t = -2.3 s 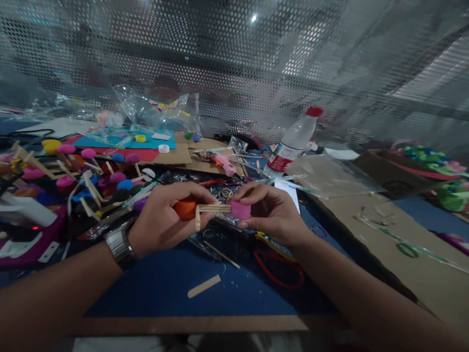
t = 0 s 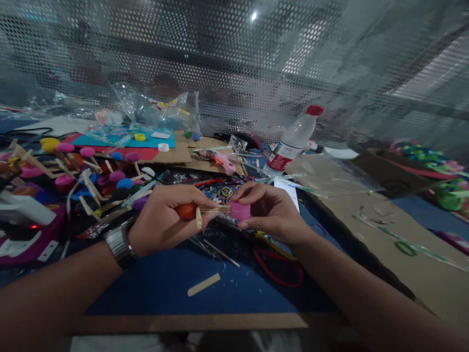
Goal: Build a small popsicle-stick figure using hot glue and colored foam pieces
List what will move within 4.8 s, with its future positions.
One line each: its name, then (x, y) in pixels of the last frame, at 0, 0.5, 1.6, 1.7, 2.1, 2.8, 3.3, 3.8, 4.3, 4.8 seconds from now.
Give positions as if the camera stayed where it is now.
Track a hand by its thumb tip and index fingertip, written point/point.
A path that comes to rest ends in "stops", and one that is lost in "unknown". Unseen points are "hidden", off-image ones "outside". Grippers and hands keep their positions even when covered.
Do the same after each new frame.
left hand: (215, 214)/(220, 211) (215, 213)/(220, 210) (217, 209)/(214, 203) (217, 207)/(213, 202) (218, 210)/(215, 205) stops
right hand: (236, 231)/(245, 204) (237, 230)/(245, 205) (238, 222)/(237, 188) (239, 218)/(236, 186) (238, 206)/(232, 197) (234, 210)/(232, 201) stops

